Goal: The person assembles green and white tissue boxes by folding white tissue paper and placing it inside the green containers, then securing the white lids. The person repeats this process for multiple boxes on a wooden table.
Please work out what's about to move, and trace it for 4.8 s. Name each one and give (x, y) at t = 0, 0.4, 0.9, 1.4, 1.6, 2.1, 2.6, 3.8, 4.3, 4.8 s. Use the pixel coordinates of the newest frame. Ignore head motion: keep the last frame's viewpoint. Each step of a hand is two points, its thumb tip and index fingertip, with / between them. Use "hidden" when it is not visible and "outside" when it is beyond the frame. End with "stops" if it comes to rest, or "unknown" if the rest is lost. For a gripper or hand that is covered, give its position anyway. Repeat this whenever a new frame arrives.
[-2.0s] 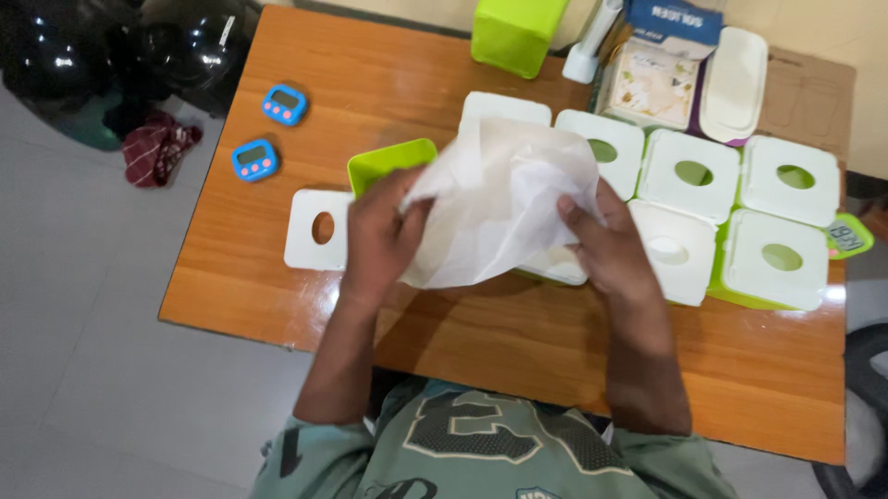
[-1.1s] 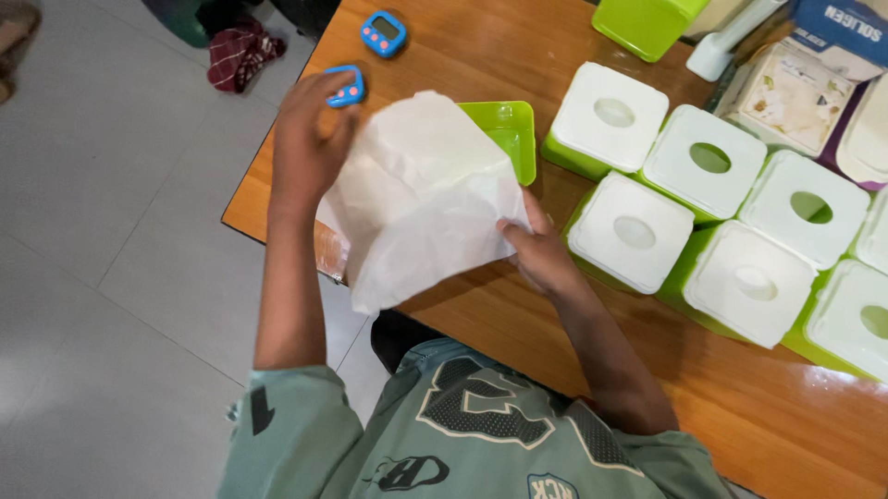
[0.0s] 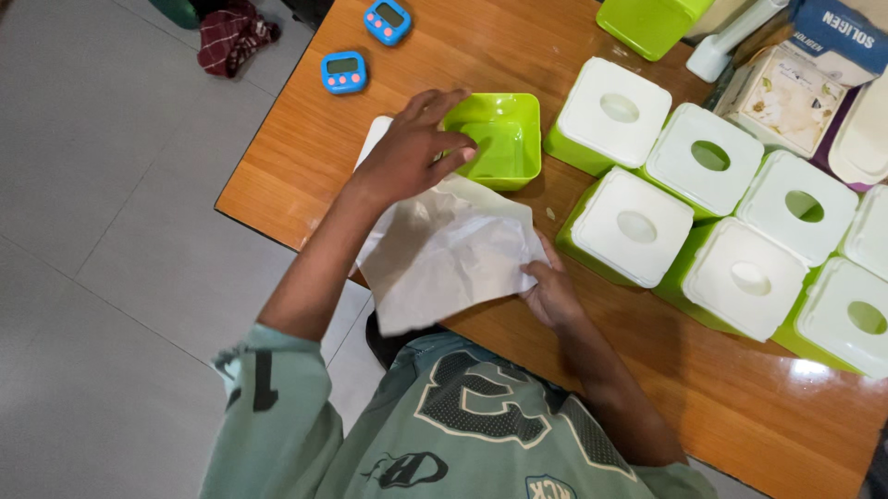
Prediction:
white tissue paper: (451, 254) (452, 235) (458, 209) (446, 210) (447, 208) (466, 161) (423, 200) (446, 196) (450, 206) (452, 200)
green plastic container: (494, 139) (489, 129) (475, 71) stops
white lid with oval hole: (376, 136) (376, 136) (376, 136) (376, 136) (376, 136) (369, 136) (321, 137) (327, 158) stops
left hand: (467, 159)/(468, 147) (453, 127)/(450, 94) (413, 94)/(407, 54) (358, 189)/(360, 156) (353, 181)/(353, 150) (365, 165)/(362, 146) (328, 173)/(328, 161) (434, 275)/(432, 219) (394, 308)/(412, 271) (387, 265)/(396, 254)
right hand: (525, 267)/(524, 227) (525, 258)/(526, 216) (525, 262)/(540, 217) (516, 267)/(522, 215) (517, 268)/(528, 217) (525, 245)/(559, 187) (499, 256)/(510, 206) (453, 300)/(460, 219) (473, 320)/(466, 241) (493, 266)/(475, 247)

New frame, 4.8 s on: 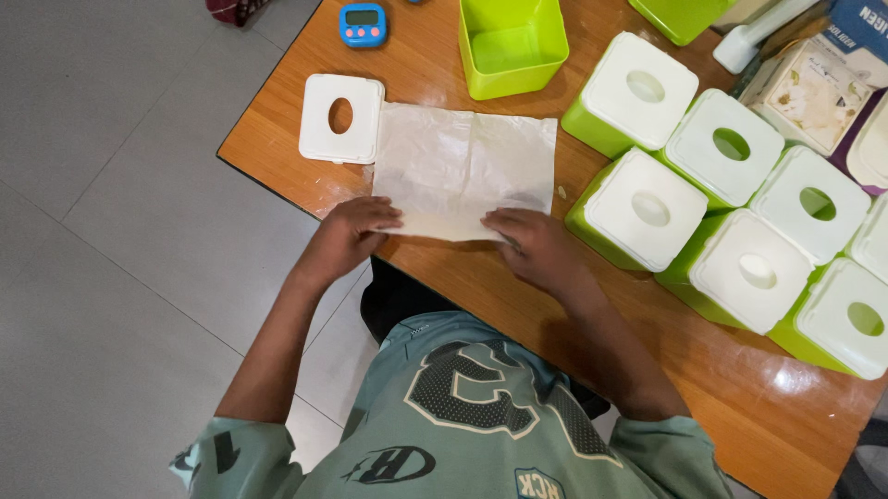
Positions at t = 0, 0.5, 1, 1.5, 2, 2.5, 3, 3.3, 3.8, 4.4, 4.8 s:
white tissue paper: (465, 173) (456, 162) (461, 154) (461, 151) (462, 159) (462, 159) (463, 158) (463, 159) (460, 165) (470, 172) (456, 124)
left hand: (391, 235)/(402, 225) (389, 169)/(391, 164) (411, 141)/(383, 105) (463, 198)/(449, 160) (463, 202)/(436, 167) (457, 193)/(428, 160) (472, 172)/(448, 133) (469, 180)/(433, 133) (456, 195)/(426, 141) (455, 201)/(439, 142) (415, 171)/(378, 139)
right hand: (501, 244)/(484, 224) (513, 182)/(513, 154) (479, 189)/(471, 156) (470, 193)/(482, 145) (475, 174)/(500, 127) (477, 170)/(501, 128) (478, 168)/(500, 124) (484, 169)/(506, 124) (471, 162)/(491, 115) (466, 166)/(482, 145) (489, 126)/(495, 126)

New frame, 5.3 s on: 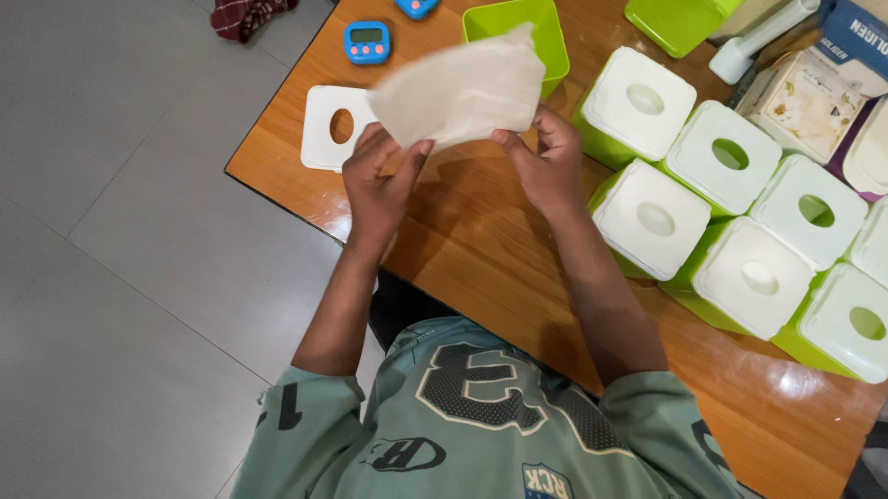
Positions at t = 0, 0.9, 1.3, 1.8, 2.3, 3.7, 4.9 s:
white tissue paper: (458, 91) (461, 187) (454, 167) (465, 160) (471, 163) (470, 163) (452, 157)
left hand: (428, 149)/(424, 136) (425, 233)/(443, 216) (437, 182)/(428, 167) (454, 185)/(443, 156) (468, 191)/(464, 168) (457, 220)/(458, 188) (422, 157)/(425, 155)
right hand: (495, 132)/(499, 118) (489, 225)/(483, 211) (488, 188)/(495, 165) (493, 180)/(503, 152) (503, 184)/(516, 150) (483, 185)/(495, 144) (506, 133)/(524, 88)

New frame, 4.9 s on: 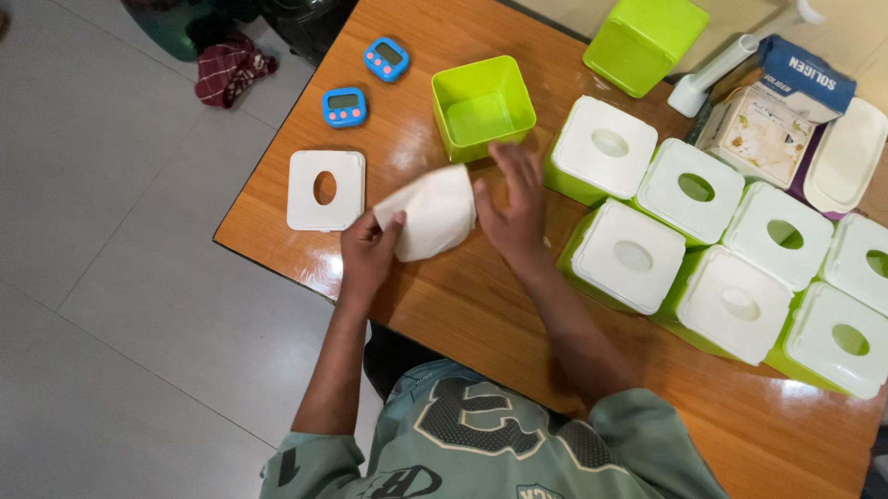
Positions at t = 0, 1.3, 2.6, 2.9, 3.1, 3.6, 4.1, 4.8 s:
white tissue paper: (430, 212) (442, 199) (462, 200) (459, 201) (460, 199) (458, 201) (470, 208) (467, 207)
green plastic container: (483, 108) (488, 199) hidden (411, 198) (413, 199) (409, 198) hidden hidden
white lid with oval hole: (326, 189) (326, 189) (326, 189) (326, 189) (327, 192) (345, 183) (454, 189) (465, 194)
left hand: (402, 215)/(404, 212) (418, 195)/(396, 162) (441, 192)/(425, 158) (400, 190)/(378, 160) (360, 208)/(309, 180) (381, 217)/(323, 166) (435, 247)/(464, 178) (443, 247)/(476, 181)
right hand: (477, 188)/(490, 147) (501, 214)/(511, 186) (484, 197)/(494, 174) (484, 198)/(494, 176) (487, 199)/(496, 176) (483, 202)/(495, 177) (508, 195)/(501, 175) (523, 195)/(506, 178)

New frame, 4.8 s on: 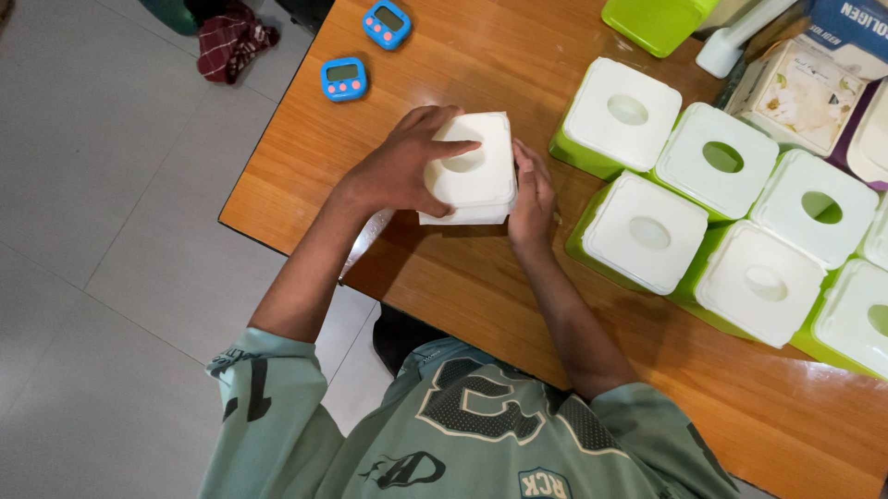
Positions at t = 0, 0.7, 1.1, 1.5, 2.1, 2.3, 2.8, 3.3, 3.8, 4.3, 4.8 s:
left hand: (444, 217)/(477, 146) (441, 218)/(478, 150) (447, 166)/(459, 112) (422, 131)/(419, 95) (444, 181)/(437, 123) (443, 222)/(456, 140) (429, 215)/(458, 140) (430, 221)/(453, 142) (440, 221)/(455, 143) (413, 173)/(398, 135) (413, 170)/(404, 132)
right hand: (528, 161)/(511, 144) (510, 168)/(515, 141) (510, 166)/(510, 140) (507, 167)/(508, 143) (503, 171)/(504, 148) (506, 172)/(506, 149) (466, 233)/(508, 144) (492, 185)/(503, 145) (491, 183)/(495, 142) (497, 185)/(499, 146) (502, 181)/(503, 142)

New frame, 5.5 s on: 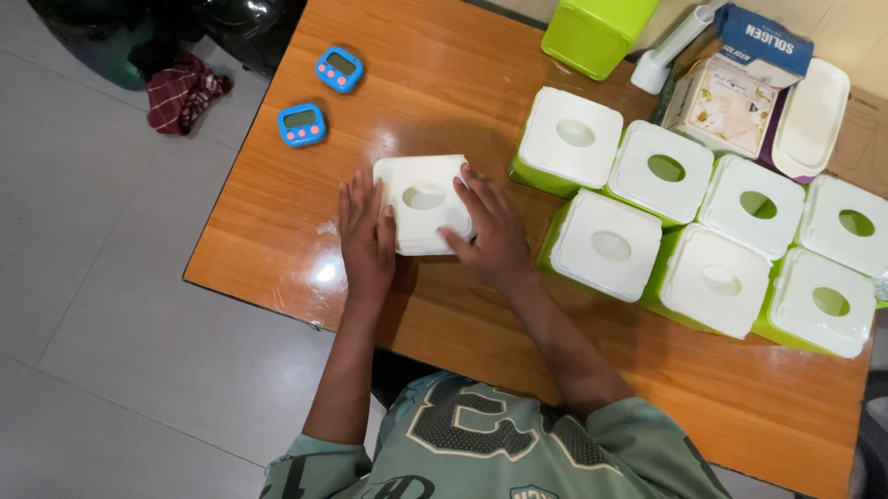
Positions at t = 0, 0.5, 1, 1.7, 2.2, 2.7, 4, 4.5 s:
white tissue paper: (423, 202) (439, 196) (467, 192) (466, 195) (468, 191) (462, 128) (503, 34) outside
green plastic container: hidden hidden (464, 237) hidden hidden hidden hidden (533, 47)
white lid with oval hole: (423, 200) (440, 193) (467, 191) (465, 192) (469, 188) (461, 123) (502, 29) outside
green plastic container: (597, 33) (597, 33) (597, 33) (597, 33) (597, 33) (597, 33) outside outside
left hand: (387, 210)/(380, 183) (424, 219)/(410, 180) (458, 239)/(440, 175) (444, 194)/(431, 159) (444, 194)/(438, 153) (434, 124)/(428, 89) (473, 24)/outside outside
right hand: (443, 228)/(458, 182) (445, 234)/(474, 180) (475, 232)/(487, 191) (476, 234)/(485, 194) (479, 234)/(487, 191) (552, 145)/(580, 74) (625, 30)/outside (687, 39)/outside

